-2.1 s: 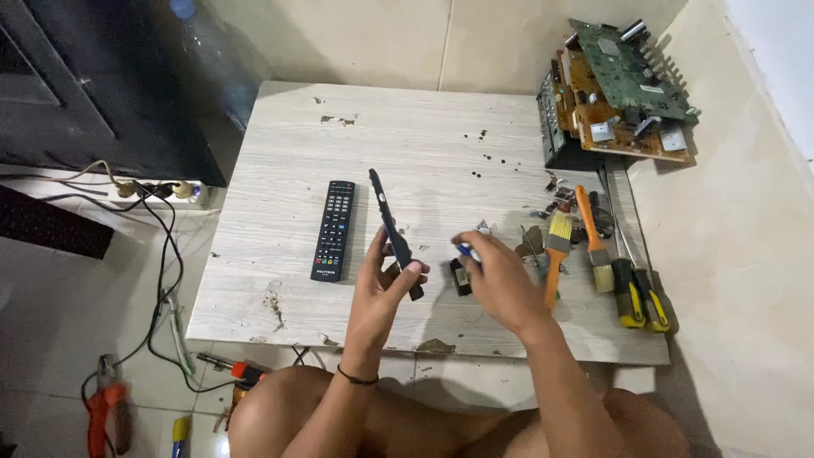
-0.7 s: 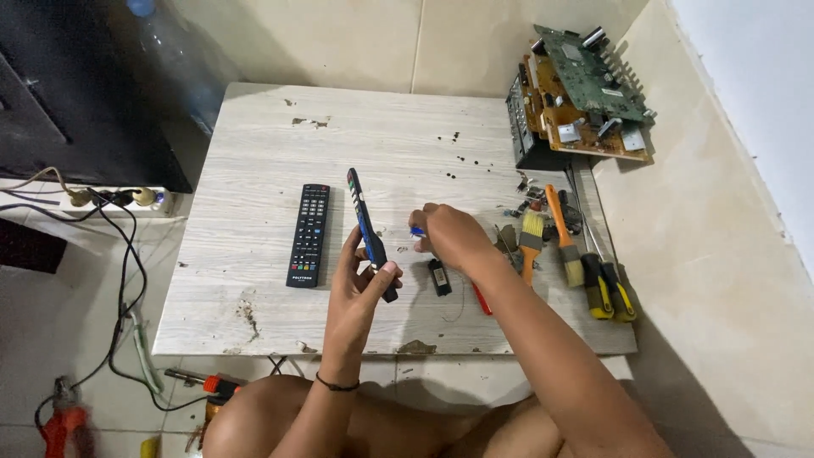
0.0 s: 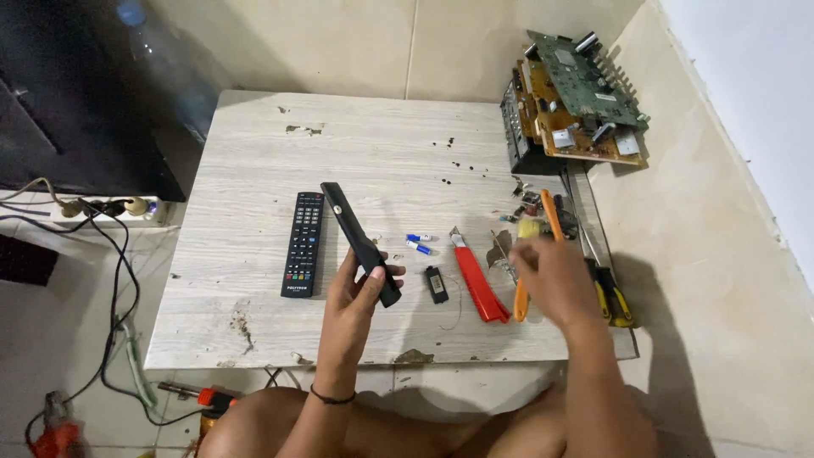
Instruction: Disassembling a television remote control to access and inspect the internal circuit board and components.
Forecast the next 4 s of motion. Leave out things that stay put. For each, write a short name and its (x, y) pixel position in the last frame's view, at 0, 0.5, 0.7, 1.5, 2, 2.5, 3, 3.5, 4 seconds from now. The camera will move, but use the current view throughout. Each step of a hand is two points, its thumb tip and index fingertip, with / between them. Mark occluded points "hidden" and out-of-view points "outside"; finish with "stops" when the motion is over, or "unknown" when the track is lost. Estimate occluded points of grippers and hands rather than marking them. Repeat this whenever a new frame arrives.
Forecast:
remote front shell with blue keypad: (357, 246) (366, 249) (366, 253) (371, 257) (375, 248) (388, 248) (390, 249) (393, 254) (396, 252)
black remote back shell: (362, 243) (376, 254) (372, 255) (381, 261) hidden hidden hidden hidden hidden
small thin screwdriver: (504, 257) (513, 259) (503, 261) (417, 280) (426, 287) (432, 277) (430, 287) (442, 279) (444, 278)
left hand: (377, 274)/(371, 244) (391, 282)/(368, 235) (373, 273)/(372, 238) (392, 277)/(376, 245) (402, 276)/(364, 242) (408, 280)/(372, 239) stops
right hand: (514, 258)/(513, 253) (511, 279)/(518, 278) (508, 278)/(518, 274) (437, 303)/(419, 274) (438, 306)/(423, 281) (445, 305)/(433, 276) (441, 300)/(417, 291) (447, 291)/(426, 274) (445, 292)/(429, 273)

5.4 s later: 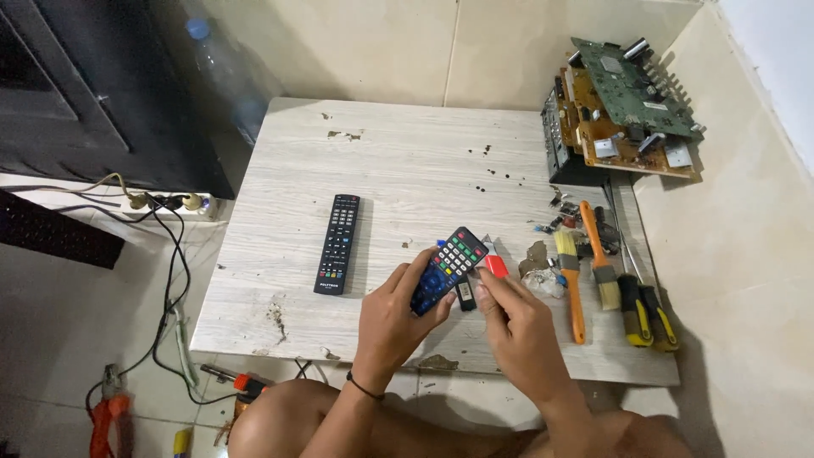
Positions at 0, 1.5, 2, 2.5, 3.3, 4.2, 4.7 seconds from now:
remote front shell with blue keypad: (446, 270) (451, 277) (453, 280) (425, 267) (400, 268) (395, 289) (395, 289)
black remote back shell: hidden (467, 289) (466, 291) (452, 295) (478, 296) (453, 301) (445, 283)
green and brown remote circuit board: hidden hidden hidden (452, 286) (477, 292) (452, 299) (449, 277)
small thin screwdriver: (485, 280) (485, 255) (488, 257) (493, 253) (523, 242) (501, 265) (495, 273)
left hand: (453, 296)/(431, 246) (452, 296)/(445, 262) (455, 303)/(446, 264) (433, 282)/(425, 248) (413, 280)/(387, 250) (452, 300)/(456, 289) (439, 292)/(444, 266)
right hand: (478, 296)/(479, 272) (469, 284)/(466, 255) (466, 286)/(464, 260) (475, 287)/(474, 259) (514, 279)/(505, 246) (484, 284)/(474, 271) (465, 292)/(466, 270)

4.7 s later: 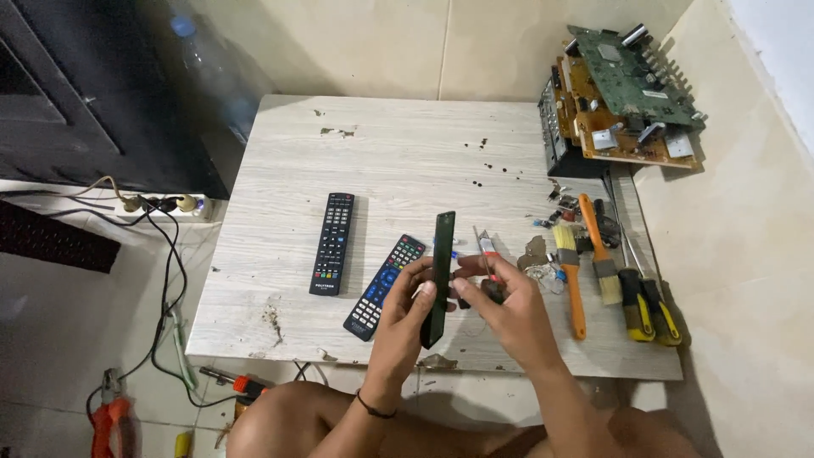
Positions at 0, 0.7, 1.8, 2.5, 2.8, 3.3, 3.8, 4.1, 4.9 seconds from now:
black remote back shell: (438, 280) (439, 262) (412, 250) (405, 248) (425, 255) (420, 256) (432, 256) (456, 245) (473, 243)
green and brown remote circuit board: (441, 274) hidden hidden hidden hidden hidden (411, 249) (396, 257) (401, 260)
small thin screwdriver: (487, 268) (472, 283) (466, 283) (452, 284) (458, 286) (460, 288) (466, 283) (476, 279) (503, 269)
left hand: (431, 289)/(437, 262) (448, 289)/(432, 253) (413, 275)/(413, 251) (400, 269)/(406, 236) (408, 271)/(423, 243) (426, 281)/(422, 251) (430, 281)/(421, 256) (400, 264)/(421, 254) (405, 269)/(425, 261)
right hand: (457, 289)/(458, 266) (451, 297)/(447, 275) (445, 292)/(440, 270) (463, 304)/(448, 279) (469, 303)/(453, 281) (477, 304)/(469, 286) (454, 306)/(448, 289) (471, 291)/(465, 283) (494, 287)/(486, 272)

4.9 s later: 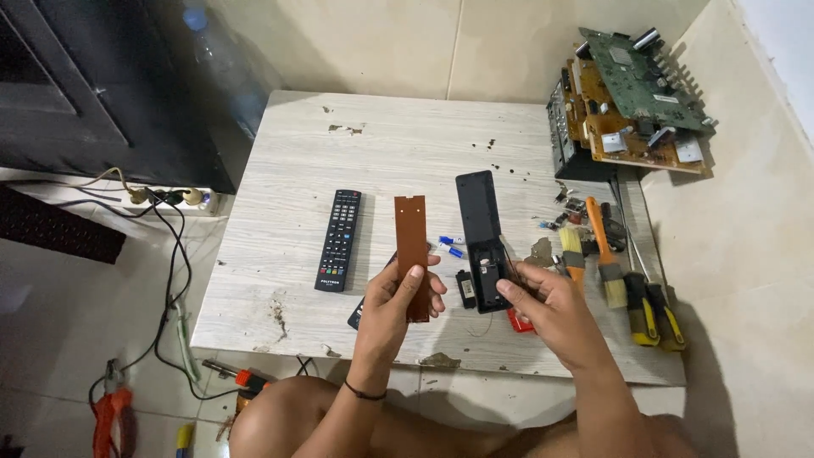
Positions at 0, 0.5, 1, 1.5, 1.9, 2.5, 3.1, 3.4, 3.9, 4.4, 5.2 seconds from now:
black remote back shell: (485, 242) (513, 233) (529, 237) (535, 241) (538, 245) (538, 246) stops
green and brown remote circuit board: (412, 257) (421, 256) (429, 265) (428, 262) (413, 256) (400, 255) (385, 259) stops
small thin screwdriver: (514, 268) (547, 266) (558, 269) (566, 270) (565, 265) (566, 266) (573, 267) (575, 268) (576, 264) (581, 266) (579, 275)
left hand: (415, 266)/(435, 259) (413, 267)/(425, 255) (432, 275)/(432, 260) (426, 275)/(428, 252) (403, 272)/(411, 248) (394, 267)/(406, 242) (368, 258)/(408, 238) stops
right hand: (504, 286)/(496, 271) (528, 276)/(536, 264) (549, 276)/(558, 264) (554, 280)/(560, 271) (556, 279)/(564, 268) (554, 281)/(567, 270) (562, 278)/(568, 271) (562, 280)/(568, 272) (564, 267)/(560, 262) (558, 286)/(570, 276) (553, 293)/(569, 277)

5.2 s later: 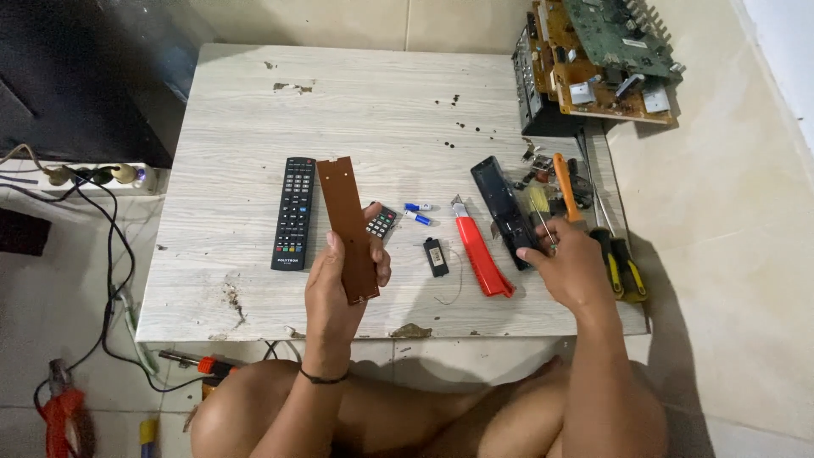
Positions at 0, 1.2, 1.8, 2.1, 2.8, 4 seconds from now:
black remote back shell: (505, 214) (414, 229) (415, 233) (416, 234) (412, 234) (380, 221)
green and brown remote circuit board: (347, 230) (376, 233) (385, 243) (387, 246) (385, 247) (346, 237)
small thin screwdriver: (548, 235) (465, 256) (456, 246) (455, 247) (453, 251) (431, 259)
left hand: (323, 232)/(373, 207) (423, 262)/(408, 242) (425, 265)/(413, 269) (423, 270)/(414, 275) (423, 271)/(407, 288) (398, 257)/(390, 243)
right hand: (523, 254)/(539, 238) (433, 281)/(437, 259) (436, 262)/(435, 252) (438, 265)/(437, 257) (434, 268)/(435, 260) (447, 289)/(422, 249)

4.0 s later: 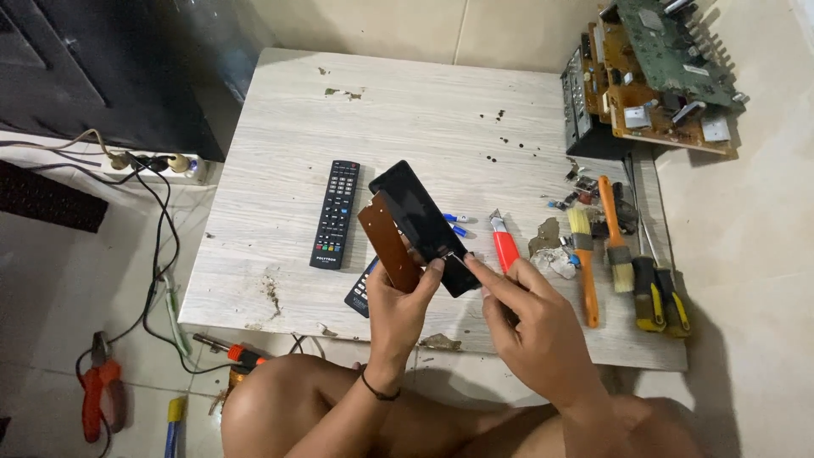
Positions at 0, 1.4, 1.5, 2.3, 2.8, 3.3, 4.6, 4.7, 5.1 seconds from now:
black remote back shell: (424, 229) (428, 238) (429, 238) (423, 246) (424, 232) (437, 228) stops
green and brown remote circuit board: (389, 242) (399, 266) (399, 266) (396, 273) (395, 259) (386, 238) (406, 244) stops
small thin screwdriver: (474, 272) (469, 274) (469, 274) (482, 288) (485, 286) (496, 264) (506, 269) stops
left hand: (438, 266)/(431, 252) (446, 266)/(435, 255) (445, 265)/(436, 259) (445, 269)/(438, 265) (445, 269)/(434, 246) (432, 262)/(433, 236) (436, 266)/(439, 278) stops
right hand: (487, 303)/(466, 261) (481, 310)/(457, 266) (480, 311)/(456, 265) (471, 304)/(451, 265) (475, 298)/(458, 262) (490, 282)/(482, 266) (479, 280)/(476, 263) (475, 285)/(477, 261) (481, 287)/(479, 260)

